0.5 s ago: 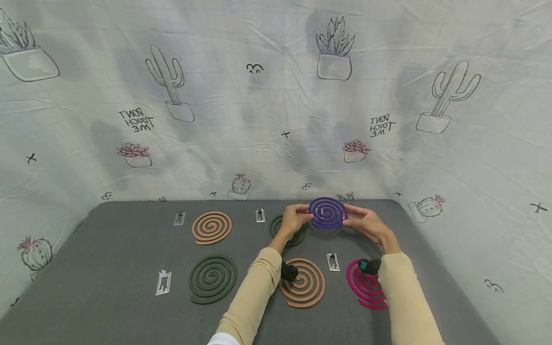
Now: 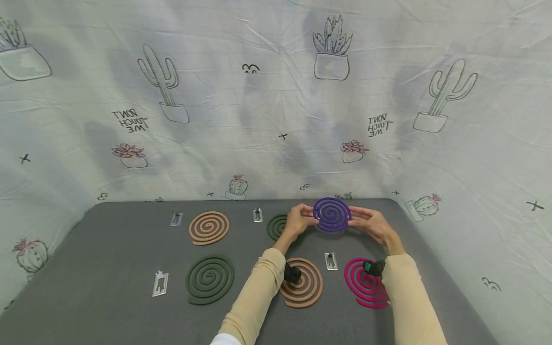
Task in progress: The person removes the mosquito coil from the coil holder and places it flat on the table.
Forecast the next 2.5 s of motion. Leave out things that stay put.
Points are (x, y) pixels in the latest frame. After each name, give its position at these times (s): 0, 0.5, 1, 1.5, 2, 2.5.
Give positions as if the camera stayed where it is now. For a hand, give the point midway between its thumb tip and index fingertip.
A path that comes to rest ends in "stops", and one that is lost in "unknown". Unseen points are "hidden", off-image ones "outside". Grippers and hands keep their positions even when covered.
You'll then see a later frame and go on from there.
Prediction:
purple mosquito coil: (331, 215) (340, 216) (348, 220) (350, 225) stops
left hand: (314, 218) (322, 219) (330, 224) (333, 228) stops
right hand: (348, 217) (357, 218) (366, 223) (369, 229) (367, 234) (365, 233)

